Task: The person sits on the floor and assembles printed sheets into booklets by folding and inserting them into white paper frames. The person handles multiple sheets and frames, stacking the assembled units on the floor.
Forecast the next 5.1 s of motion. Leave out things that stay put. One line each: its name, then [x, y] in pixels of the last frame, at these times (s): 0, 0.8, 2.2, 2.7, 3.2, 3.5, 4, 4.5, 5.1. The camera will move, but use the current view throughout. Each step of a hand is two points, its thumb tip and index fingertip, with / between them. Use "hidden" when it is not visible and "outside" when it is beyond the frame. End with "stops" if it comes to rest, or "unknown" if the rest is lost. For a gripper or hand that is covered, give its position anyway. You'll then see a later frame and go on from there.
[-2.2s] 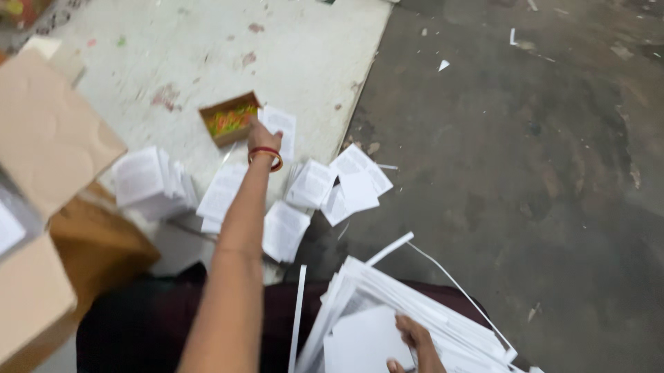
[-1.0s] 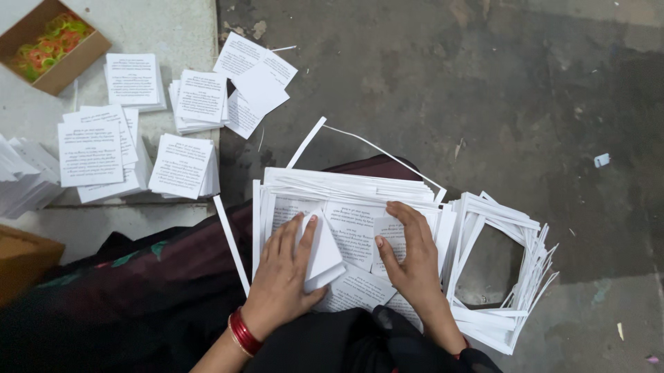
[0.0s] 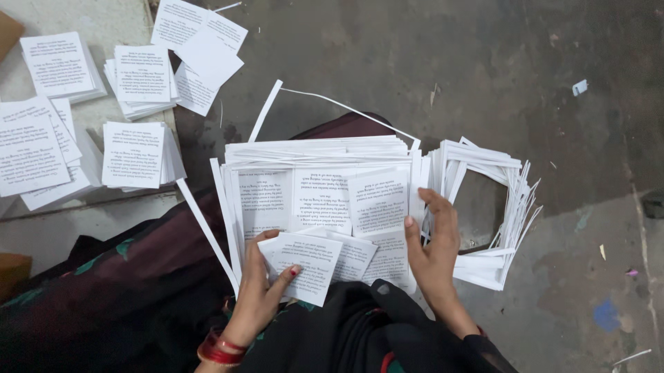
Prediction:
stack of small printed cards: [303, 265] [321, 264] [325, 248] stops
stack of small printed cards: [323, 201] [323, 201] [319, 197] [325, 184] [317, 199] [312, 203] outside [152, 59] [135, 64]
bunch of white paper frames: [320, 153] [320, 153] [324, 143] [318, 137] [315, 137] [313, 137] [318, 133] [323, 141] [322, 145]
left hand: [297, 266]/[274, 234] [327, 271]/[287, 237] [309, 210]/[286, 196] [330, 184]/[299, 167] [323, 206]/[298, 183] [320, 221]/[307, 199] outside [149, 32]/[87, 30] [269, 247]/[263, 207]
right hand: [408, 218]/[421, 194] [377, 229]/[408, 203] [282, 175]/[288, 140] [289, 142]/[278, 128] [287, 149]/[271, 130] [278, 153]/[269, 140] [276, 147]/[273, 137] [280, 153]/[279, 135] [284, 164]/[282, 146]

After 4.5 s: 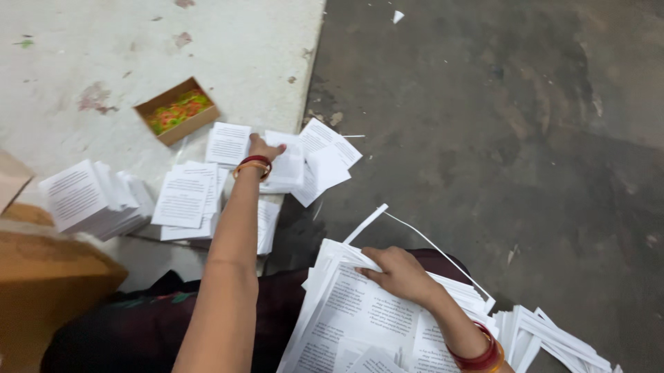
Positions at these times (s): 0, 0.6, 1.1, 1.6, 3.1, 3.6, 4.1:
stack of small printed cards: [371, 363] [371, 363] outside outside outside [278, 148] [304, 169]
stack of small printed cards: [282, 161] [287, 177] [287, 177] [287, 177] [287, 177] [287, 177] hidden
bunch of white paper frames: [399, 275] [398, 278] [405, 286] [416, 288] stops
left hand: [288, 143]/[250, 131] [326, 364]/[330, 319] outside/[338, 341] outside/[342, 349] outside/[341, 340] [277, 143]/[261, 138] [297, 166]/[282, 148]
right hand: [358, 271]/[360, 253] [359, 282]/[360, 265] [383, 296]/[394, 261] outside/[418, 365] outside/[413, 354] outside/[426, 359] outside/[435, 367]

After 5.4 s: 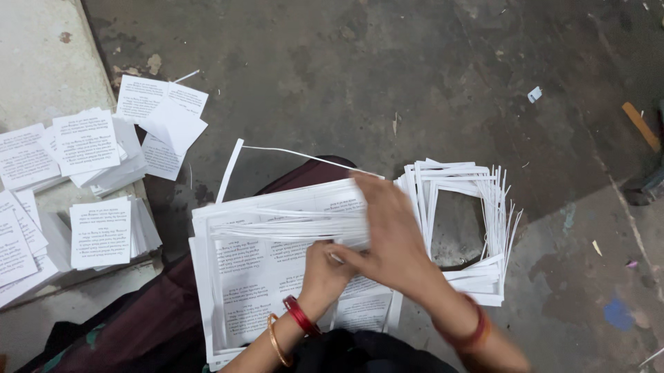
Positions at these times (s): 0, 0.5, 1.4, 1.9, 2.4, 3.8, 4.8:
thick stack of small printed cards: [358, 264] [357, 265] [343, 316] [13, 118] outside [233, 173] [239, 187]
bunch of white paper frames: [296, 223] [306, 193] [313, 188] [324, 174] [316, 184] [310, 191] [310, 191]
left hand: [363, 260]/[353, 256] [370, 270]/[357, 249] [335, 350]/[339, 310] outside outside [197, 200]/[164, 154] [272, 228]/[192, 158]
right hand: [338, 246]/[360, 184] [337, 216]/[342, 205] [351, 201]/[352, 189] [353, 195]/[354, 180] [305, 213]/[308, 169] [259, 179]/[262, 116] [268, 211]/[240, 160]

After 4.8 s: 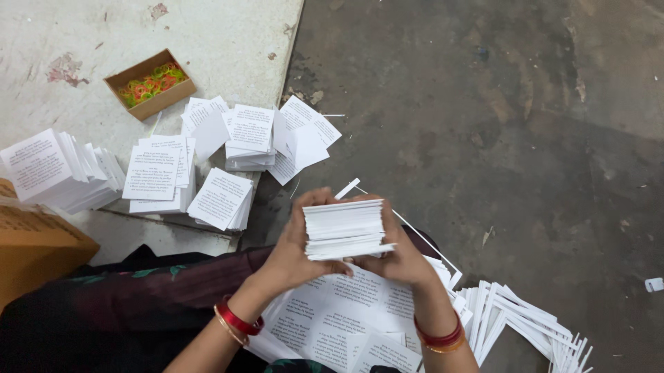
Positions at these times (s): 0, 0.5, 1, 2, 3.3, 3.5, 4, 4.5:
thick stack of small printed cards: [345, 229] [293, 124] [336, 163] [335, 168] [335, 168] [335, 168] [335, 168] hidden
stack of small printed cards: [382, 354] [382, 354] [381, 362] outside [359, 332] [363, 344] [370, 351] [341, 154]
left hand: [353, 277]/[326, 190] [286, 137]/[270, 110] [343, 155]/[321, 136] outside/[356, 335] [349, 341]/[358, 326] [350, 354]/[357, 323] [346, 356]/[361, 319] [327, 159]/[323, 134]
right hand: [352, 260]/[354, 208] [394, 199]/[413, 161] [401, 193]/[412, 169] outside/[414, 344] [386, 354]/[438, 305] [364, 359]/[394, 318] [371, 362]/[383, 328] [421, 337]/[440, 309]

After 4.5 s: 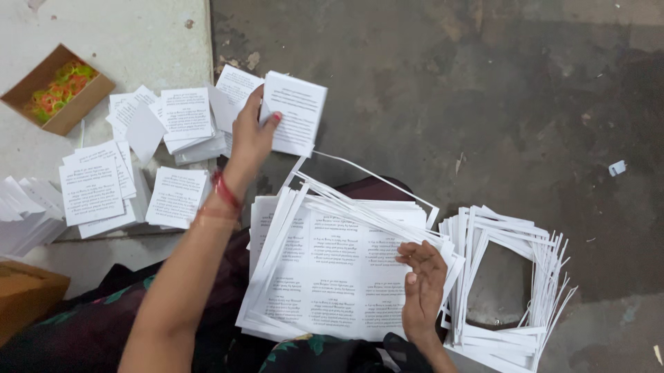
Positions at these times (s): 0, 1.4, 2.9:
stack of small printed cards: [293, 113] [288, 130] [288, 130]
bunch of white paper frames: [371, 214] [369, 217] [517, 263]
left hand: [280, 122]/[268, 96] [254, 213]/[269, 219] [255, 242]/[266, 238]
right hand: [409, 274]/[422, 243] [397, 252]/[407, 234] [409, 236]/[434, 219]

